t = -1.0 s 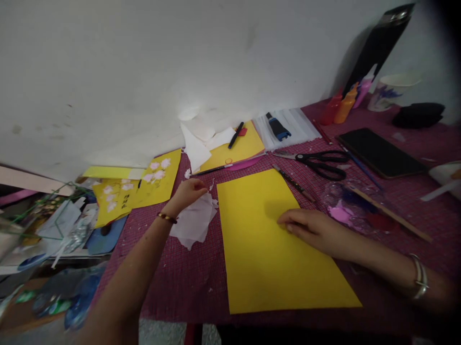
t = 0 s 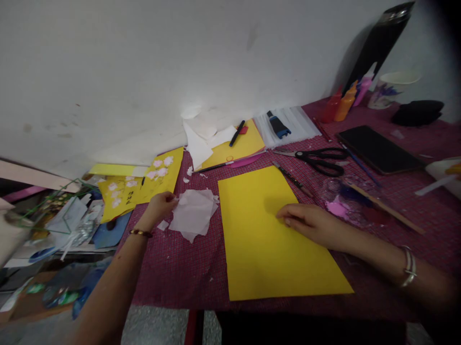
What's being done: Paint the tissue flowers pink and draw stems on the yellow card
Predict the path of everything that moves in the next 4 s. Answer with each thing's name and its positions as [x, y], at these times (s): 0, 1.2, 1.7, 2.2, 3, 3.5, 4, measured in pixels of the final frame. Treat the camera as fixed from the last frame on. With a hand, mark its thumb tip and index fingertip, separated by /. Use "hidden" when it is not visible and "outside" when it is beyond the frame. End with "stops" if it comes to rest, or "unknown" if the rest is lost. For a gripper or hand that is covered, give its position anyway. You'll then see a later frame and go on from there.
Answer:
stack of white tissue sheets: [194, 214] [194, 213] [185, 189] [169, 186] [190, 246] stops
small square tissue scrap: [163, 225] [163, 225] [163, 225] [163, 225] [163, 224] [162, 224] [183, 196]
left hand: [180, 200]/[175, 202] [185, 208]/[181, 198] [169, 182]/[166, 159] [156, 177]/[151, 176] [175, 219]/[175, 215] [168, 226]/[162, 228] [184, 194]/[181, 195]

